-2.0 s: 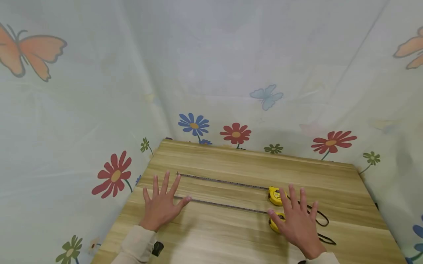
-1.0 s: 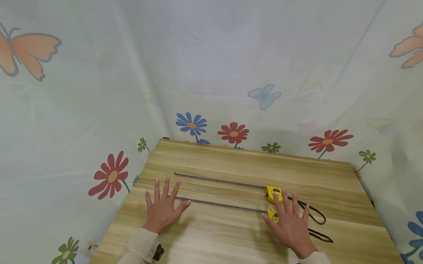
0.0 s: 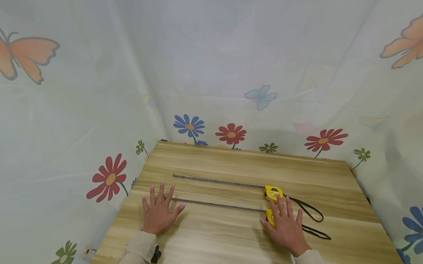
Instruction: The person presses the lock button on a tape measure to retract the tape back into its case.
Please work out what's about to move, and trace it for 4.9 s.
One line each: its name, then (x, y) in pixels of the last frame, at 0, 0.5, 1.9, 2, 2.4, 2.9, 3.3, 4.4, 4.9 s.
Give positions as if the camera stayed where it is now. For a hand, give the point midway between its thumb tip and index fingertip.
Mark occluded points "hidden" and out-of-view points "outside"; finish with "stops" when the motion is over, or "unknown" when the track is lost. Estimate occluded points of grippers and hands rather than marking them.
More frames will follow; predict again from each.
yellow tape measure: (273, 218) (273, 218) (274, 218) (274, 218) (277, 215) (281, 212) (287, 207) (292, 204) (291, 199)

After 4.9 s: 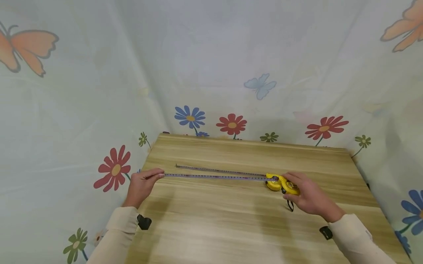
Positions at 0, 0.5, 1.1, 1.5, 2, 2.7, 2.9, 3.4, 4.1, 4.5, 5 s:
left hand: (161, 171) (160, 171) (159, 173) (160, 174) (163, 173) (166, 172) (167, 170) (169, 170) stops

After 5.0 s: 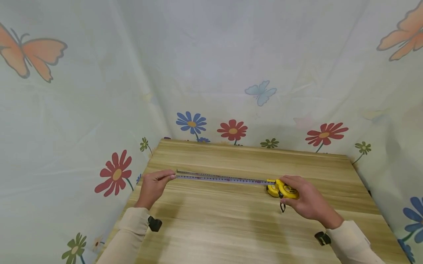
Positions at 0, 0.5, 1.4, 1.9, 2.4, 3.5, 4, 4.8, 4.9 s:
left hand: (173, 173) (174, 173) (177, 173) (181, 172) (182, 172) (184, 173) stops

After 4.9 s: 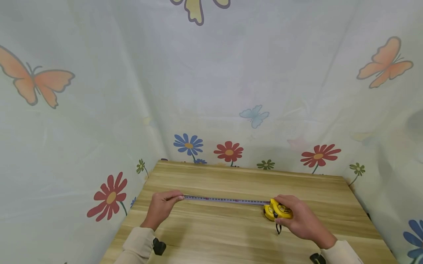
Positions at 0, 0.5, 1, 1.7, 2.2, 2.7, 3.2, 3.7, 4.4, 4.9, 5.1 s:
left hand: (181, 194) (182, 194) (183, 194) (184, 195) (184, 194) (186, 195) (186, 195) (186, 196) (189, 195) stops

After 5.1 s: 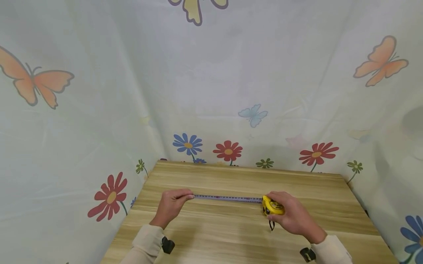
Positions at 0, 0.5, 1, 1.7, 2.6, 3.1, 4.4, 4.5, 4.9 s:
left hand: (191, 193) (192, 192) (195, 193) (197, 193) (199, 194) stops

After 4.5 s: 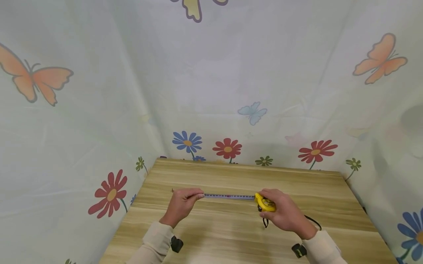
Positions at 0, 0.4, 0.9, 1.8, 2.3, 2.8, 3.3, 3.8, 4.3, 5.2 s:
yellow tape measure: (266, 202) (265, 203) (264, 203) (260, 201) (259, 201) (259, 201) (258, 202) stops
left hand: (200, 193) (201, 193) (203, 193) (204, 193) (204, 193) (204, 193) (205, 193) (205, 194) (206, 195) (209, 195)
right hand: (252, 201) (252, 201) (251, 202) (247, 200) (247, 200) (245, 200) (245, 201) stops

